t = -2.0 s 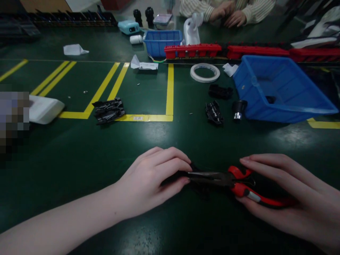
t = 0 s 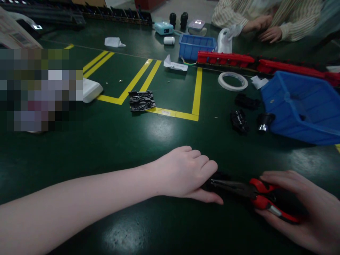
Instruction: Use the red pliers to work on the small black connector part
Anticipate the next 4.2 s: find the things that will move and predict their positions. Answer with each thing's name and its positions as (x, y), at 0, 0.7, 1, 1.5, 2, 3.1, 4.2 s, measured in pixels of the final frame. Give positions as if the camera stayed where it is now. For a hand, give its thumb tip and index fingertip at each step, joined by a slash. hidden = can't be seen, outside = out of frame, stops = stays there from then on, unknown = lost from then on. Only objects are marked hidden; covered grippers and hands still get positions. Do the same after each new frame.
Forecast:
red-handled needle-nose pliers: (257, 194) (255, 195) (254, 195) (263, 198) (267, 191) (264, 195) (257, 193)
left hand: (226, 207)/(204, 174) (219, 205)/(201, 174) (219, 204)/(201, 174) (219, 206)/(200, 177) (218, 201)/(204, 174) stops
right hand: (261, 202)/(258, 180) (259, 203)/(256, 183) (257, 205)/(256, 184) (265, 206)/(263, 183) (268, 198)/(269, 173) (270, 202)/(267, 179) (261, 198)/(261, 177)

